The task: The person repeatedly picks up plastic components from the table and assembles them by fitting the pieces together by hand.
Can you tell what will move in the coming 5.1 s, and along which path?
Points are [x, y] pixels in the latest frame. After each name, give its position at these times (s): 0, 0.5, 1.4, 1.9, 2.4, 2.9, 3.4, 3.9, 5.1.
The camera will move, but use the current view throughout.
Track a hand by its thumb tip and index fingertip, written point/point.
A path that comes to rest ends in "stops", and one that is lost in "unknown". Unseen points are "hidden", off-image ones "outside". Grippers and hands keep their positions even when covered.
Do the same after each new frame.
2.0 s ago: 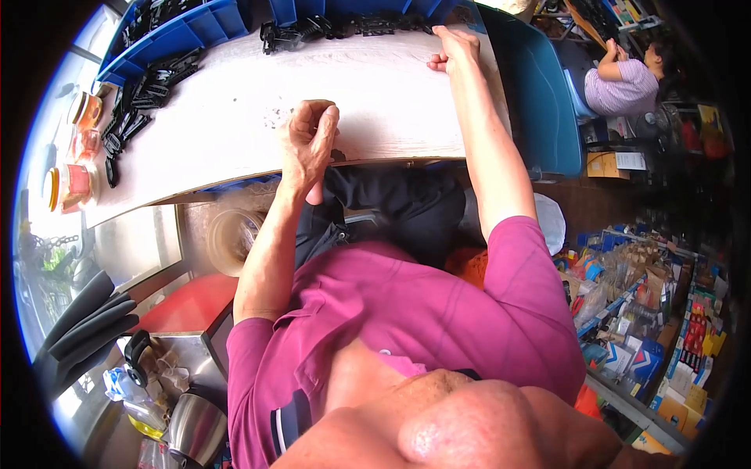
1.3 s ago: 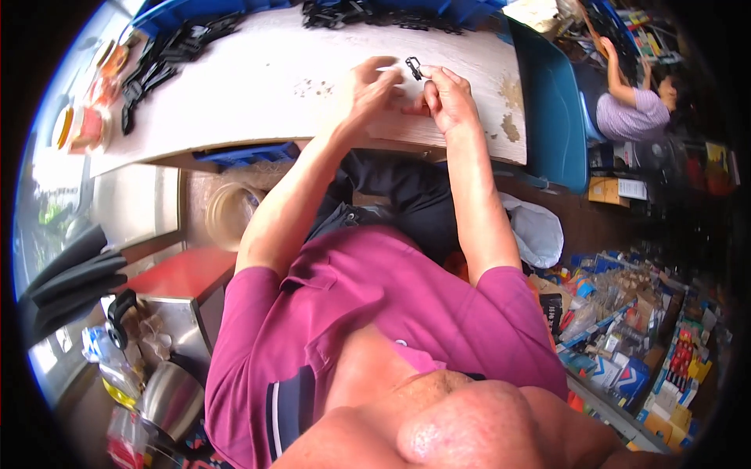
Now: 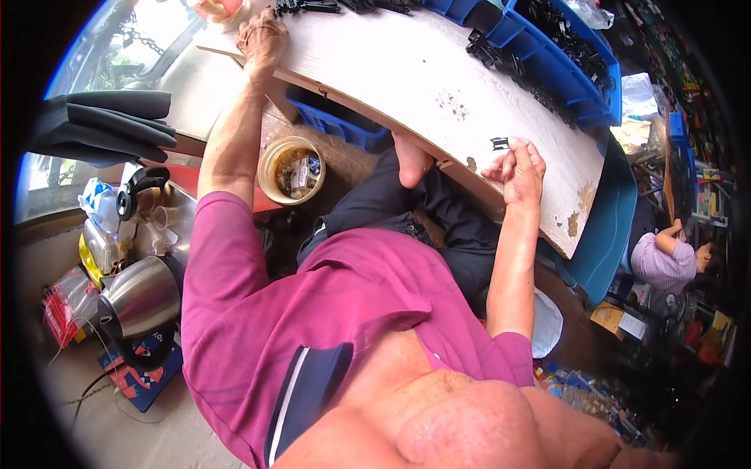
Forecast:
long black plastic clip body: [284, 22] [299, 25] [485, 126] [484, 128] [485, 133] [486, 131] [483, 129] [471, 103] [484, 93]
left hand: [279, 19]/[270, 13] [300, 31]/[291, 24] [484, 135]/[490, 122] [481, 138]/[488, 125] [482, 142]/[489, 127] [483, 140]/[487, 126] [495, 135]/[494, 129] [477, 112]/[472, 100] [489, 101]/[484, 87]
right hand: [513, 140]/[509, 143] [513, 140]/[508, 142] [516, 131]/[514, 135] [514, 133]/[511, 137] [509, 134]/[508, 140] [514, 134]/[512, 140] [505, 131]/[505, 139] [517, 89]/[525, 95] [496, 112]/[491, 116]

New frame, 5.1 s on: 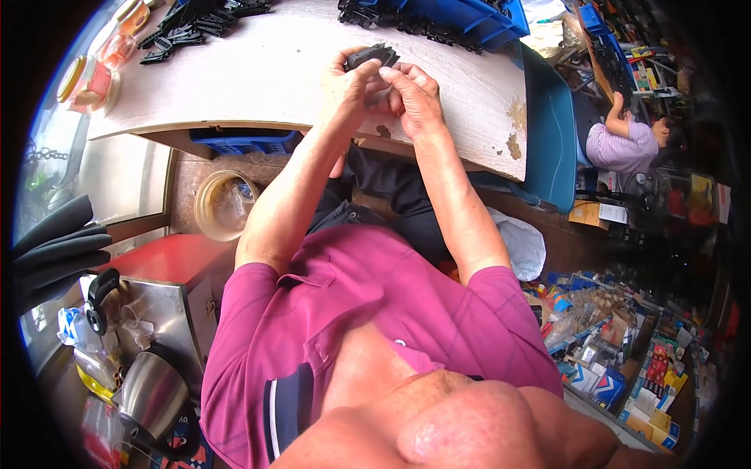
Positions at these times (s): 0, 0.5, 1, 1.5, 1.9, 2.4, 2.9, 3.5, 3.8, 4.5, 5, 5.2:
long black plastic clip body: [370, 56] [375, 67] [386, 82] [390, 82] [398, 88] [421, 85] hidden hidden hidden hidden hidden hidden
small black plastic frame clip: hidden hidden hidden hidden hidden hidden hidden [458, 45] [464, 53] [417, 78] [408, 80] [406, 82]
left hand: [379, 62]/[370, 50] [384, 74]/[379, 61] [397, 89]/[392, 76] [390, 75]/[390, 80] [390, 79]/[390, 82] [401, 82]/[399, 81] [405, 93]/[401, 91] [408, 97]/[404, 94] [408, 96]/[404, 93] [413, 84]/[412, 79] [409, 87]/[408, 89] [407, 88]/[406, 83]
right hand: [390, 69]/[387, 75] [427, 65]/[418, 73] [416, 70]/[412, 79] [420, 74]/[412, 84] [413, 78]/[402, 96] [447, 84]/[435, 99] [511, 74]/[504, 84] [464, 41]/[463, 48] [465, 54]/[465, 59] [420, 83]/[419, 88] [418, 78]/[420, 92] [413, 79]/[415, 94]

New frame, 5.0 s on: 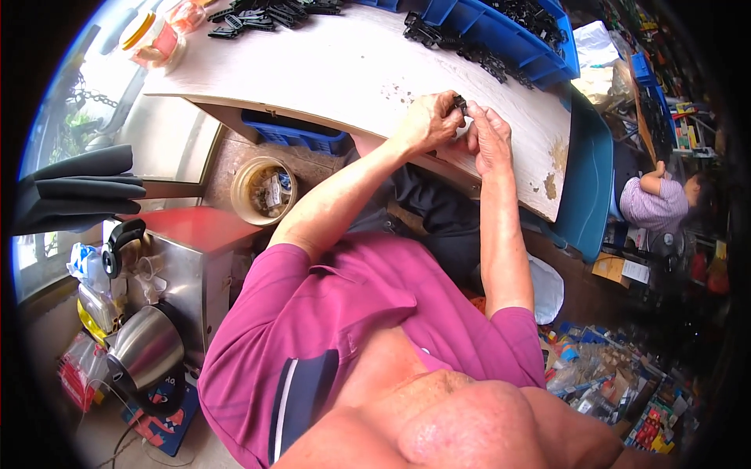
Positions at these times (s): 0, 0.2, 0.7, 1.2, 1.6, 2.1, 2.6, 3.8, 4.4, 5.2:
long black plastic clip body: hidden hidden hidden hidden hidden [324, 19] [363, 44] [416, 87] [429, 108] [428, 112]
left hand: [460, 111]/[458, 113] [458, 111]/[457, 107] [467, 113]/[469, 105] [464, 115]/[465, 109] [351, 43]/[358, 25] [317, 26]/[323, 13] [354, 55]/[359, 47] [420, 96]/[420, 85] [432, 120]/[437, 108] [439, 117]/[441, 107]
right hand: [470, 104]/[469, 117] [465, 104]/[465, 119] [471, 104]/[466, 113] [474, 106]/[470, 107] [470, 111]/[470, 117] [470, 114]/[470, 124] [469, 114]/[471, 124] [479, 118]/[479, 128] [466, 111]/[465, 118] [454, 112]/[457, 122]

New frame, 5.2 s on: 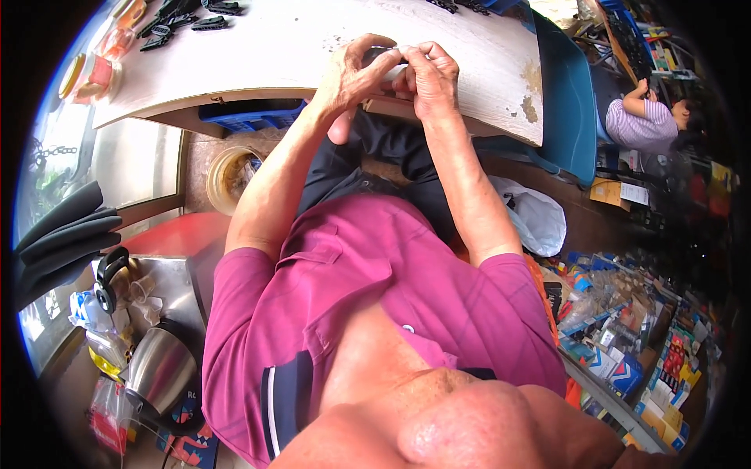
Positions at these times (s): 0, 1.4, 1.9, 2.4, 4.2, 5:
long black plastic clip body: [375, 55] [348, 30] [362, 19] [366, 34] [385, 50] [535, 46]
black plastic clip lever: hidden outside [386, 20] [427, 18] hidden hidden
left hand: [389, 57]/[390, 47] [356, 36]/[350, 25] [367, 22]/[363, 14] [368, 37]/[367, 28] [377, 39]/[377, 43] [390, 50]/[390, 50]
right hand: [404, 48]/[410, 58] outside [380, 29]/[380, 40] [421, 26]/[422, 29] [396, 37]/[386, 56] [519, 43]/[518, 47]

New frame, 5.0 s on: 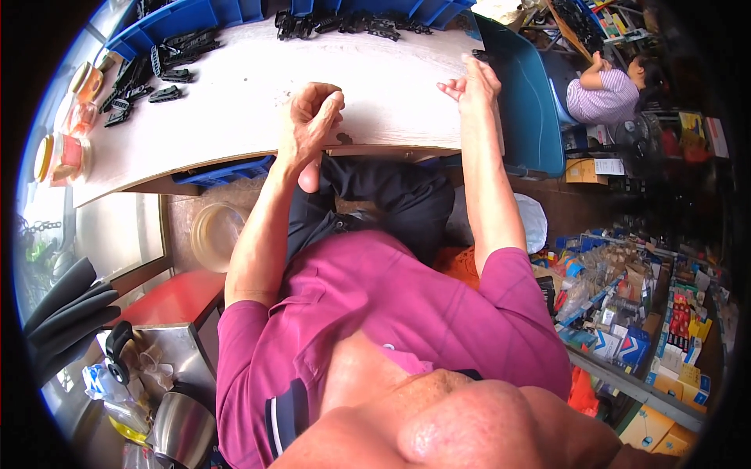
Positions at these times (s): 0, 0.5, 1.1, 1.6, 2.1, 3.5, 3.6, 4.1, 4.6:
small black plastic frame clip: hidden [413, 29] [419, 51] [375, 89] [355, 83] [358, 85] [359, 84] [350, 89] hidden
long black plastic clip body: [165, 94] [165, 94] [165, 94] [165, 94] [165, 94] [220, 105] [265, 96] [331, 97] [326, 102]
left hand: [339, 97]/[339, 96] [340, 101]/[339, 99] [345, 98]/[342, 88] [372, 81]/[365, 75] [316, 74]/[309, 65] [229, 106]/[223, 97] [275, 99]/[268, 86] [338, 105]/[339, 89] [341, 100]/[340, 89]
right hand: [465, 57]/[465, 60] [412, 35]/[420, 27] [422, 43]/[421, 44] [373, 73]/[374, 73] [369, 79]/[372, 83] [376, 81]/[376, 90] [376, 79]/[376, 89] [364, 82]/[365, 91] [354, 87]/[361, 95]

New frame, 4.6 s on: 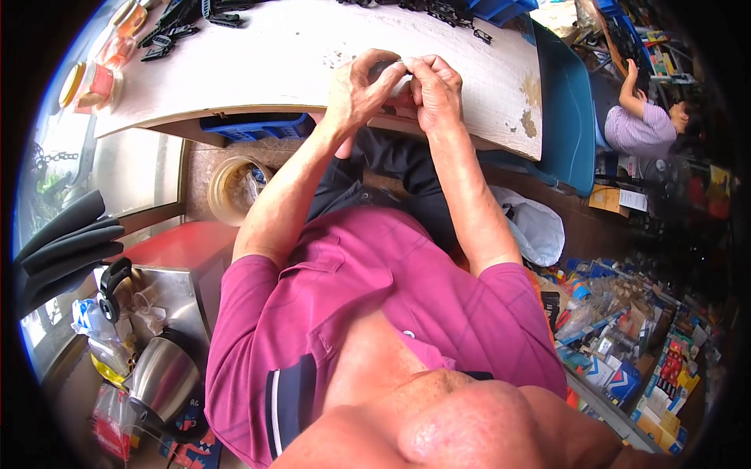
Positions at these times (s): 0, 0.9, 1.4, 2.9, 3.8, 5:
long black plastic clip body: [379, 69] [328, 44] [330, 43] [335, 40] [340, 45] [355, 57]
black plastic clip lever: hidden outside [347, 0] [365, 34] [397, 42] [376, 45]
left hand: [394, 71]/[394, 60] [344, 53]/[336, 43] [346, 53]/[337, 42] [341, 42]/[340, 33] [352, 50]/[344, 38] [363, 65]/[359, 50]
right hand: [409, 61]/[414, 70] outside outside [355, 33]/[352, 39] [404, 38]/[408, 49] [379, 44]/[391, 51]

